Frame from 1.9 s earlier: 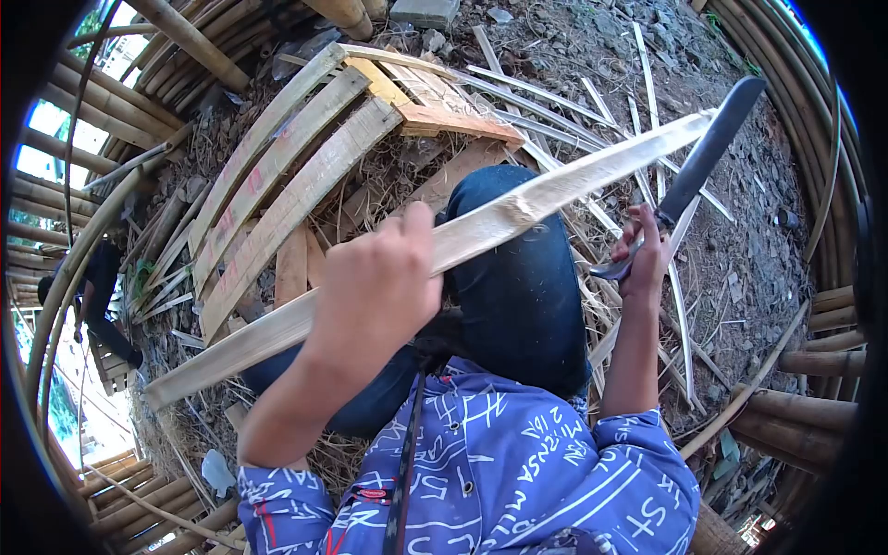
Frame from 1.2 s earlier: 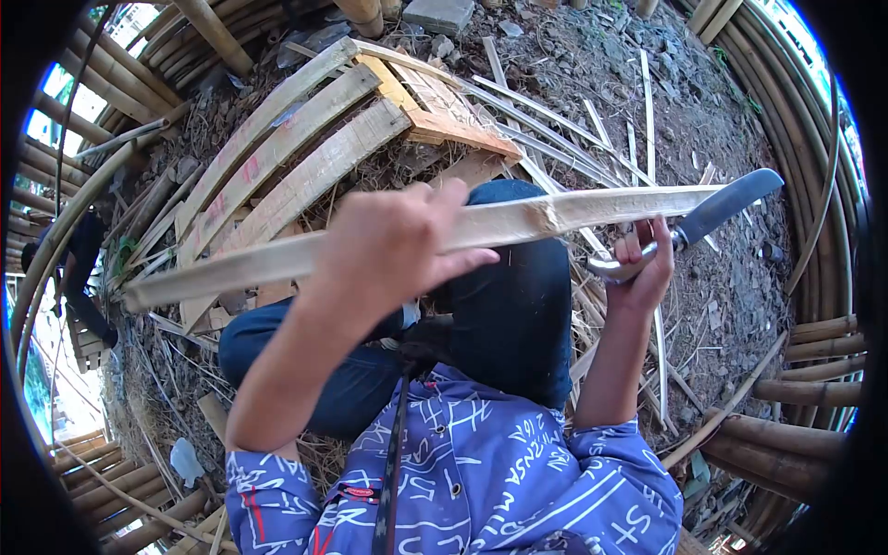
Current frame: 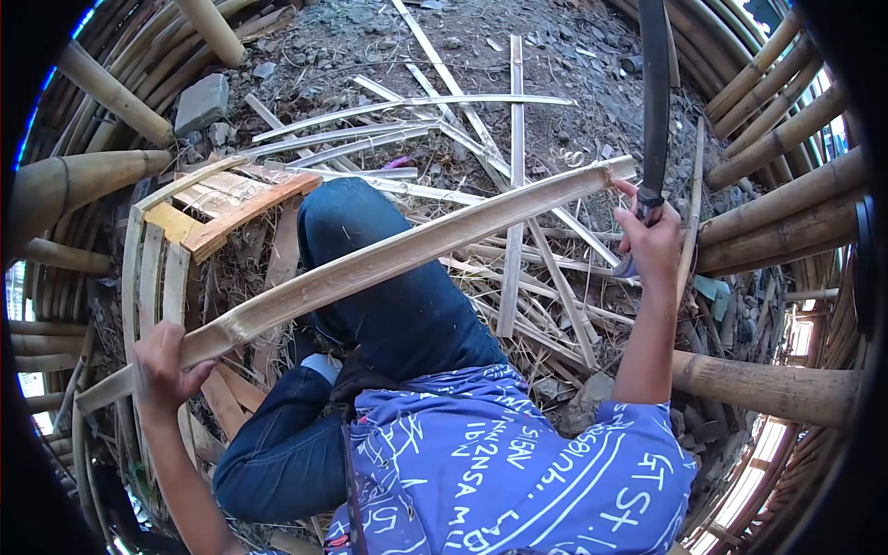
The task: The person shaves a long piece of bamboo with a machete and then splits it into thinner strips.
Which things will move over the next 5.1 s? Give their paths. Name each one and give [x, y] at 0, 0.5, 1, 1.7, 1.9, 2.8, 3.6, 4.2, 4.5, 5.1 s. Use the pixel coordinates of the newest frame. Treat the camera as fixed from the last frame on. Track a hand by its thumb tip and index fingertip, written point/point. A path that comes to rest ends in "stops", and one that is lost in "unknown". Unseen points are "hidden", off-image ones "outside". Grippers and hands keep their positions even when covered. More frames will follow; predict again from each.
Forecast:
long flat bamboo strip: [354, 272] [335, 323] [331, 340] [328, 334] [278, 350] [393, 158] [331, 137] [230, 178] [382, 212] [403, 255]
machete: [655, 118] [536, 122] [537, 136] [585, 135] [629, 127] [640, 141] [478, 149] [539, 90] [418, 153] [366, 179]
left hand: [219, 361]/[178, 338] [206, 395]/[164, 376] [203, 409]/[164, 393] [187, 423]/[157, 404] [182, 409]/[146, 394] [309, 167]/[289, 131] [350, 154]/[364, 156] [231, 255]/[245, 264] [308, 340]/[314, 354] [316, 392]/[314, 411]
right hand: [620, 209]/[620, 183] [559, 210]/[567, 209] [545, 229]/[552, 222] [565, 192]/[570, 184] [613, 195]/[617, 185] [656, 264]/[665, 239] [436, 263]/[448, 248] [471, 239]/[484, 230] [455, 247]/[463, 234] [453, 259]/[460, 255]

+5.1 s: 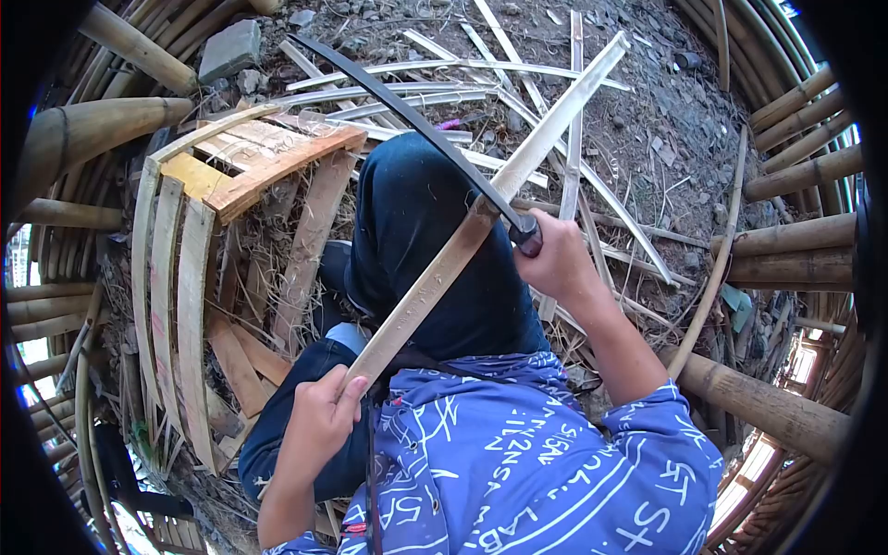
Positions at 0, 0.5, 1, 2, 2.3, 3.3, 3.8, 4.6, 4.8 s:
long flat bamboo strip: [475, 229] [469, 239] [470, 236] [398, 240] [393, 220] [398, 240] [394, 269] [428, 228] [434, 231]
machete: [437, 139] [411, 146] [406, 136] [560, 53] [337, 135] [426, 47] [538, 14] [327, 159] [388, 77]
left hand: [362, 376]/[357, 395] [378, 391]/[367, 410] [382, 403]/[368, 421] [321, 432]/[324, 452] [321, 423]/[327, 443] [341, 454]/[341, 470] [321, 466]/[323, 481] [350, 435]/[346, 455] [351, 445]/[346, 461]
right hand: [525, 239]/[533, 236] [519, 225]/[523, 217] [516, 210]/[520, 207] [544, 131]/[549, 137] [485, 195]/[481, 186] [498, 98]/[501, 100] [537, 79]/[542, 91] [488, 207]/[493, 193] [512, 158]/[518, 153]

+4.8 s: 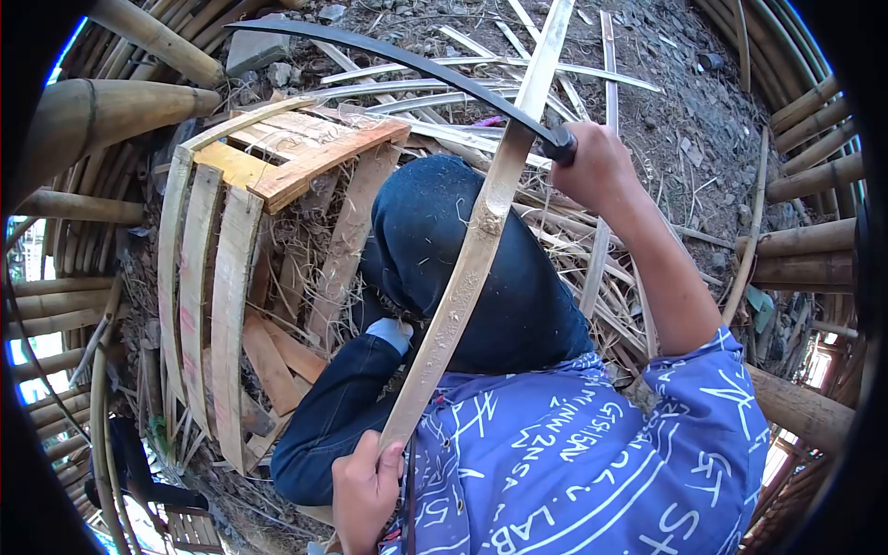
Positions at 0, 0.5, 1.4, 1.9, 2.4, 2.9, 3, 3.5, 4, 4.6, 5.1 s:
long flat bamboo strip: [486, 226] [485, 279] [455, 299] [432, 315] [406, 261] [435, 234] [434, 236] [444, 264] [425, 292] [388, 291] [361, 281]
machete: [437, 72] [510, 47] [455, 83] [470, 88] [358, 163] [349, 186] [347, 182] [474, 52] [490, 29] [451, 13] outside
left hand: [397, 440]/[389, 457] [381, 478]/[379, 496] [353, 505]/[351, 495] [382, 467]/[352, 483] [398, 401]/[367, 422] [417, 387]/[379, 414] [417, 390]/[380, 415] [416, 423]/[379, 445] [397, 473]/[361, 492] [378, 493]/[350, 505] [372, 493]/[342, 503]
right hand: [560, 156]/[565, 152] [568, 106]/[574, 106] [572, 193]/[568, 186] [554, 196]/[550, 186] [521, 212]/[528, 199] [524, 206]/[531, 193] [523, 205]/[530, 190] [555, 111]/[561, 104] [550, 82]/[560, 76] [535, 65]/[543, 61] [527, 53]/[536, 50]

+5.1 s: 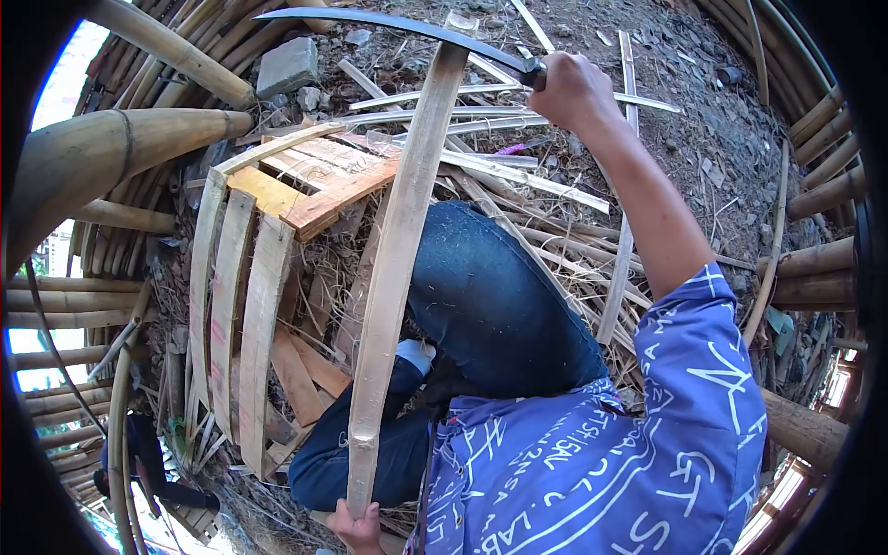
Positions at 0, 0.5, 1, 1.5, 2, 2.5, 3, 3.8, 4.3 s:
long flat bamboo strip: [386, 305] [387, 306] [462, 332] [466, 328] [468, 336] [489, 331] [493, 333] [526, 346] [514, 330]
machete: [437, 33] [370, 159] [377, 222] [401, 166] [435, 108] [528, 71] [534, 64] [599, 51] [642, 65]
left hand: [383, 503]/[354, 511] [367, 477]/[358, 493] [397, 466]/[390, 471] [401, 472]/[399, 477] [405, 483]/[402, 486] [402, 495]/[400, 500] [409, 501]/[407, 503] [432, 509]/[423, 511] [410, 511]/[408, 509]
right hand: [540, 90]/[549, 84] [538, 223]/[531, 215] [545, 264]/[548, 250] [562, 219]/[570, 210] [574, 178]/[583, 172] [592, 124]/[601, 122] [587, 105]/[597, 107] [608, 83]/[619, 81] [612, 92]/[620, 105]

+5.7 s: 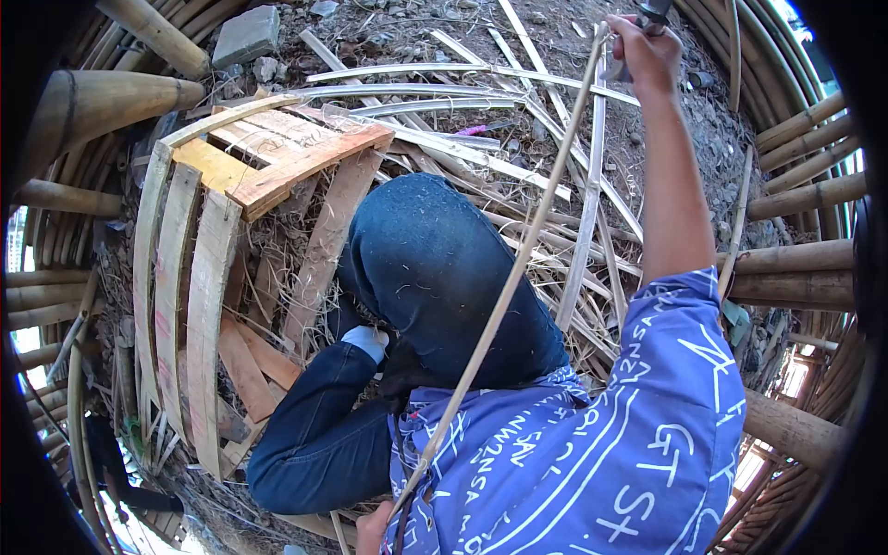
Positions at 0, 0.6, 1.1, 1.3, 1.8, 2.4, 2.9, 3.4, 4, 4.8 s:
long flat bamboo strip: [497, 319] [489, 316] [472, 326] [477, 323] [484, 327] [429, 313] [433, 245] [459, 226] [453, 227] [450, 242]
machete: [652, 11] [621, 17] [499, 70] [533, 44] [521, 54] [615, 79] [313, 169] [329, 159] [317, 168] [488, 65]
left hand: [394, 505]/[394, 497] [397, 503]/[391, 499] [391, 505]/[391, 494] [391, 505]/[393, 494] [394, 505]/[393, 495] [365, 480]/[359, 486] [376, 404]/[374, 410] [392, 366]/[380, 378] [397, 369]/[385, 386] [386, 402]/[376, 418]
right hand: [608, 16]/[611, 18] [600, 27]/[613, 30] [596, 141]/[605, 146] [606, 108]/[614, 110] [607, 115]/[615, 114] [590, 152]/[599, 173] [502, 253]/[516, 243] [509, 232]/[522, 222] [499, 206]/[516, 189] [560, 129]/[569, 135]

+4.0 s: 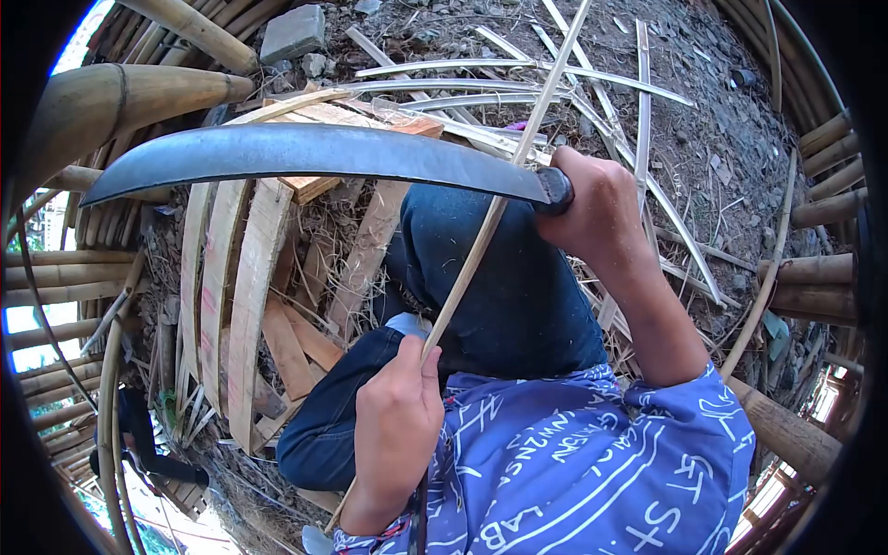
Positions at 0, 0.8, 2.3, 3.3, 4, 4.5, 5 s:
long flat bamboo strip: [497, 211] [494, 225] [465, 260] [472, 278] [451, 268] [458, 281] [463, 288]
machete: [368, 153] [529, 58] [398, 209] [609, 53] [390, 188] [395, 151] [457, 30]
left hand: [435, 346]/[423, 362] [422, 379]/[410, 394] [401, 410]/[385, 394] [382, 444]/[370, 432] [407, 416]/[396, 420] [414, 424]/[408, 426] [413, 431]/[408, 435]
right hand: [542, 193]/[558, 177] [601, 121]/[610, 127] [550, 228]/[562, 215] [619, 79]/[623, 90] [567, 210]/[582, 190] [570, 162]/[588, 150] [602, 95]/[616, 98]

